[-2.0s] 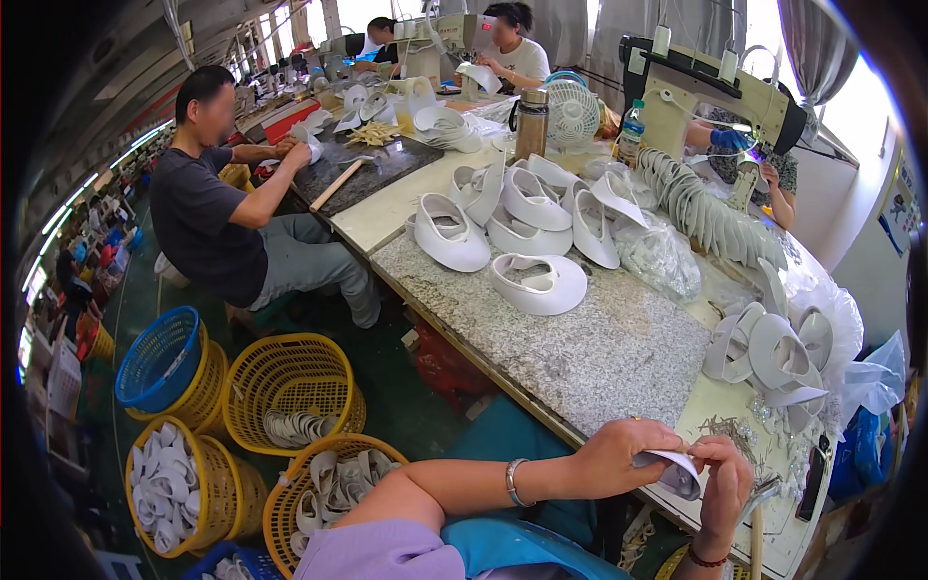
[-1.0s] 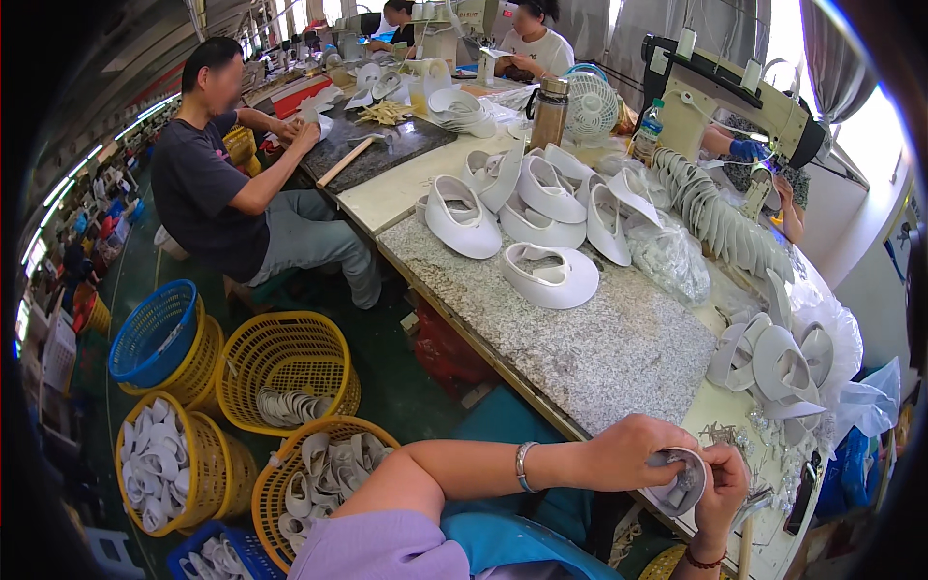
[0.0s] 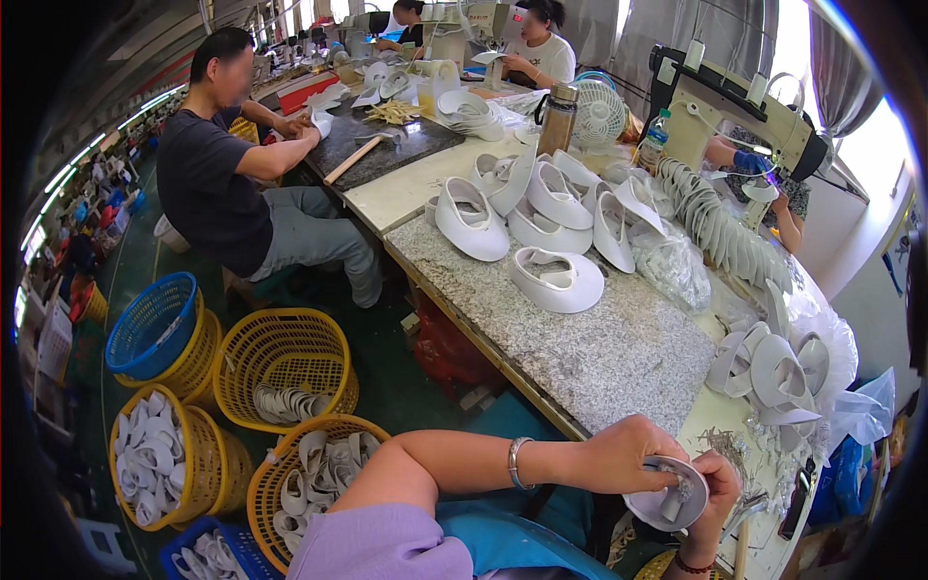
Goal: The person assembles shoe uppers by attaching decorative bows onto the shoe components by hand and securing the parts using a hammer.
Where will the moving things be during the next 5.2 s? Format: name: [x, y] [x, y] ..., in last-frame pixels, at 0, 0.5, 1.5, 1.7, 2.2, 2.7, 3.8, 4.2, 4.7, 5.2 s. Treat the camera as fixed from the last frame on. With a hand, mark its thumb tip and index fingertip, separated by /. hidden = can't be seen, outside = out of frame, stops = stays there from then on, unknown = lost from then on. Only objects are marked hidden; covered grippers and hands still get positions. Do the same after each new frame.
white shoe upper: [668, 493] [636, 402] [630, 391] stops
wooden-handled hammer: [744, 529] [744, 529] [744, 529] [744, 529] [744, 529] [746, 538] [688, 438] [693, 437] [674, 438] [697, 438]
left hand: [668, 484]/[683, 468] [601, 457]/[626, 425] [596, 441]/[617, 412] stops
right hand: [683, 474]/[687, 475] [672, 452]/[674, 442] [631, 450]/[635, 418] [630, 450]/[635, 417] [646, 458]/[654, 423] [738, 541]/[750, 526] [679, 440]/[668, 435] [672, 443]/[666, 433] [666, 443]/[662, 424] [664, 446]/[660, 426]

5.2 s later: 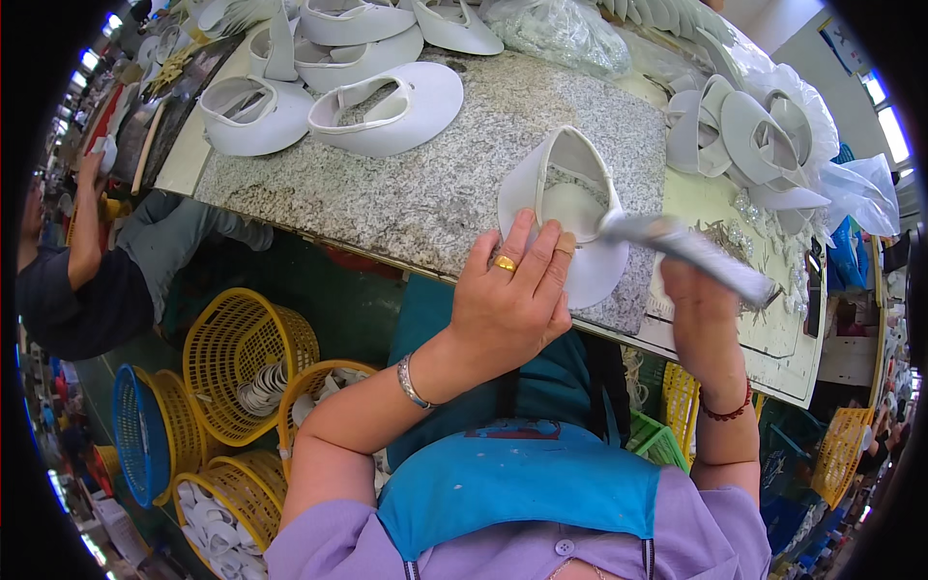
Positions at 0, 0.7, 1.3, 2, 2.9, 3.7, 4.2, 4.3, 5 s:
white shoe upper: [564, 213] [560, 210] [559, 210] [558, 196] [366, 20] stops
wooden-handled hammer: [689, 258] [661, 268] [651, 259] [635, 254] [775, 342] [784, 326] [789, 315] stops
white shoe upper: [697, 130] [697, 130] [697, 130] [697, 130] [697, 130] [682, 105] [691, 61] [670, 58] [589, 197]
white shoe upper: [758, 138] [758, 138] [758, 138] [758, 138] [758, 138] [745, 124] [717, 129] [712, 127] [747, 116]
left hand: [550, 291]/[562, 239] [560, 282]/[551, 254] [550, 280]/[555, 237] [553, 275]/[548, 251] [626, 137]/[636, 109] [726, 127]/[731, 112] [683, 51]/[680, 54] [651, 31]/[651, 36] [611, 262]/[627, 232]
right hand: [643, 274]/[627, 246] [641, 271]/[629, 251] [631, 258]/[623, 240] [632, 255]/[613, 226] [770, 343]/[780, 331] [745, 208]/[756, 176] [724, 157]/[729, 140] [735, 157]/[727, 146] [741, 212]/[729, 207]

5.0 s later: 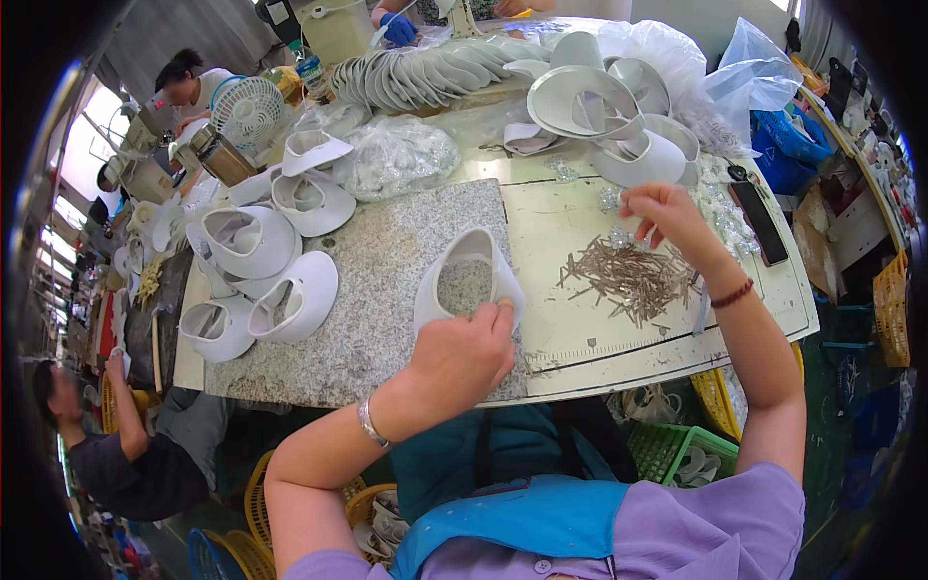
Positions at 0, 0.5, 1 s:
white shoe upper: [468, 290] [481, 309] [481, 309]
left hand: [501, 337]/[504, 305] [563, 189]/[575, 182] [561, 200]/[579, 189]
right hand: [631, 206]/[623, 206] [610, 282]/[613, 280] [614, 274]/[617, 269]

